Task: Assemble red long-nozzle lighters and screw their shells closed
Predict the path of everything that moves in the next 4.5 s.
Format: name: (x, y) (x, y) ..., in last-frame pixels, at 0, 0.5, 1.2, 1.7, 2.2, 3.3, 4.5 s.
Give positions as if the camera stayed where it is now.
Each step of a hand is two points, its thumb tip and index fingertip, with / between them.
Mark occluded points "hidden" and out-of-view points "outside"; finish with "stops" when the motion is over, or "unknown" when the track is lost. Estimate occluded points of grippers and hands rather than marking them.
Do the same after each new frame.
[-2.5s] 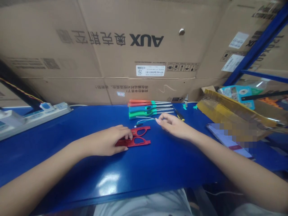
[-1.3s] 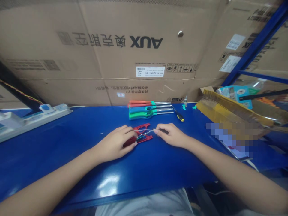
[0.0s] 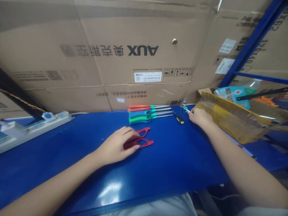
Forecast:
metal nozzle with wires: (190, 112) (193, 114) (198, 116) stops
orange long-nozzle lighter: (140, 106) (145, 104) (146, 104) (144, 105) stops
red long-nozzle lighter: (139, 110) (145, 107) (145, 112) (145, 110) (146, 109) (147, 114) (147, 114)
left hand: (138, 147)/(140, 139) (138, 109)/(138, 108) (142, 111)/(141, 107) (143, 119)/(142, 113) (140, 115)/(141, 109) (136, 113)/(138, 111) (139, 113)/(137, 110)
right hand: (188, 112)/(189, 115) (161, 107)/(158, 105) (151, 115)/(149, 108) (153, 116)/(153, 113) (153, 118)/(151, 110) (156, 112)/(153, 112) (155, 110)/(150, 109)

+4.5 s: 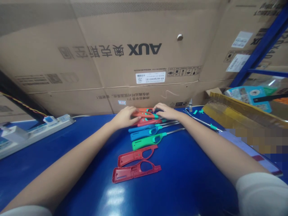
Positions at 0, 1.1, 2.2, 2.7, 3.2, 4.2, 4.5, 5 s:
green long-nozzle lighter: (147, 142) (147, 142) (147, 142) (147, 142) (147, 142) (155, 152) (155, 142) (155, 137)
blue long-nozzle lighter: (144, 133) (144, 133) (144, 133) (144, 133) (144, 133) (155, 138) (156, 134) (155, 130)
orange long-nozzle lighter: (145, 110) (147, 103) (147, 103) (147, 109) stops
orange long-nozzle lighter: (143, 121) hidden (139, 126) stops
red long-nozzle lighter: (148, 123) (148, 123) (148, 123) (148, 123) (148, 123) (154, 118) (165, 131) (145, 185)
red long-nozzle lighter: hidden (140, 113) (137, 107) (140, 113) (143, 114) (136, 118) stops
right hand: (158, 114)/(153, 113) (158, 111)/(159, 108) (157, 108)/(161, 109) (159, 113)/(158, 110) (158, 129)/(160, 127) (164, 119)/(168, 122) (170, 141)/(171, 129) (157, 204)/(153, 167)

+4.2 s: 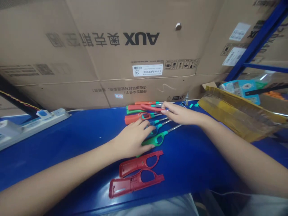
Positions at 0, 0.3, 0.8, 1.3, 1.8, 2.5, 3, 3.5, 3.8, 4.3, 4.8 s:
green long-nozzle lighter: (152, 142) (153, 133) (152, 129) (147, 111) (145, 109) (144, 116) (144, 116) hidden hidden hidden hidden
blue long-nozzle lighter: (153, 130) (153, 127) (152, 123) hidden hidden (144, 111) (144, 111) hidden hidden hidden hidden
red long-nozzle lighter: (151, 109) (161, 120) (142, 168) (146, 158) (151, 134) (149, 143) (149, 146) (147, 146) (146, 147) (147, 147) (147, 144)
black and yellow screwdriver: (182, 117) (182, 117) (182, 117) (182, 117) (182, 117) (186, 106) (187, 100) (135, 124) (132, 127) (130, 129) (124, 131)
left hand: (153, 146)/(155, 130) (146, 139)/(151, 124) (142, 132)/(144, 122) (141, 116)/(143, 112) (145, 113)/(144, 100) (144, 146)/(147, 137) (136, 145)/(142, 139) (130, 144)/(134, 140) (141, 156)/(140, 148) (140, 154)/(143, 147) (140, 151)/(142, 144)
right hand: (161, 112)/(165, 114) (166, 132)/(168, 121) (153, 187)/(150, 155) (152, 166)/(148, 145) (155, 143)/(155, 131) (165, 121)/(167, 121) (181, 102)/(180, 100) (129, 121)/(136, 124) (128, 123)/(134, 127) (128, 124)/(133, 128) (116, 126)/(130, 125)

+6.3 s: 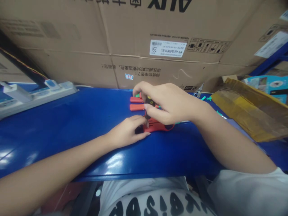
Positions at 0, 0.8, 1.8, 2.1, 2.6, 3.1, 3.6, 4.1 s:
black and yellow screwdriver: (150, 104) (151, 104) (152, 102) (150, 103) (149, 101) (149, 101) (207, 85) (198, 105)
left hand: (149, 133)/(149, 126) (149, 133)/(148, 128) (149, 133)/(147, 129) (149, 133)/(147, 129) (149, 133)/(146, 129) (149, 133)/(146, 129) (149, 133)/(145, 129) (147, 127)/(145, 128)
right hand: (142, 106)/(140, 100) (147, 105)/(142, 100) (145, 105)/(144, 99) (145, 105)/(143, 98) (146, 103)/(143, 97) (144, 108)/(140, 98) (200, 80)/(201, 80) (197, 108)/(198, 108)

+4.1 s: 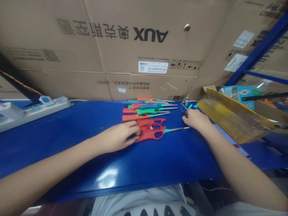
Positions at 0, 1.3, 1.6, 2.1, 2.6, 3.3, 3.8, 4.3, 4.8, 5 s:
red long-nozzle lighter: (150, 135) (151, 134) (143, 138) (145, 151) (136, 147) (141, 139) (143, 141) (146, 142) (148, 132) (147, 130)
black and yellow screwdriver: (185, 113) (186, 119) stops
left hand: (138, 137)/(137, 138) (115, 123)/(110, 126) (138, 142)/(135, 135) (142, 160)/(136, 156) (132, 157)/(132, 149) (143, 144)/(147, 137) (143, 146)/(148, 137) (145, 145)/(145, 142) (143, 136)/(146, 131) (141, 130)/(143, 129)
right hand: (184, 116)/(186, 116) (168, 133)/(171, 132) (158, 140)/(157, 138) (152, 153)/(160, 153) (164, 141)/(167, 142) (150, 140)/(150, 138) (149, 146)/(150, 139) (150, 145)/(150, 141) (152, 140)/(151, 128) (157, 134)/(159, 129)

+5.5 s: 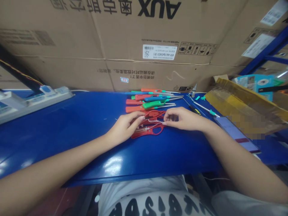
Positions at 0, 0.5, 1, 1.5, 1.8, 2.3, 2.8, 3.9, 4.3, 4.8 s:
small green plastic trigger: (203, 98) (203, 98) (203, 98) (203, 98) (203, 98) (204, 98) hidden (158, 113) (158, 113) (152, 121)
left hand: (145, 118)/(146, 117) (147, 122)/(147, 122) (147, 121)/(146, 121) (146, 119)/(147, 117) (143, 119)/(144, 116) (142, 121)/(144, 118) (140, 121)/(143, 117) (141, 122)/(144, 117) (138, 115)/(142, 111) (149, 124)/(149, 124)
right hand: (163, 124)/(165, 124) (163, 123)/(165, 121) (187, 100)/(188, 100) (163, 125)/(165, 123) (162, 126)/(163, 125) (204, 102)/(204, 98) (196, 103)/(193, 98) (157, 116)/(155, 111) (157, 117)/(156, 113) (151, 126)/(149, 120)

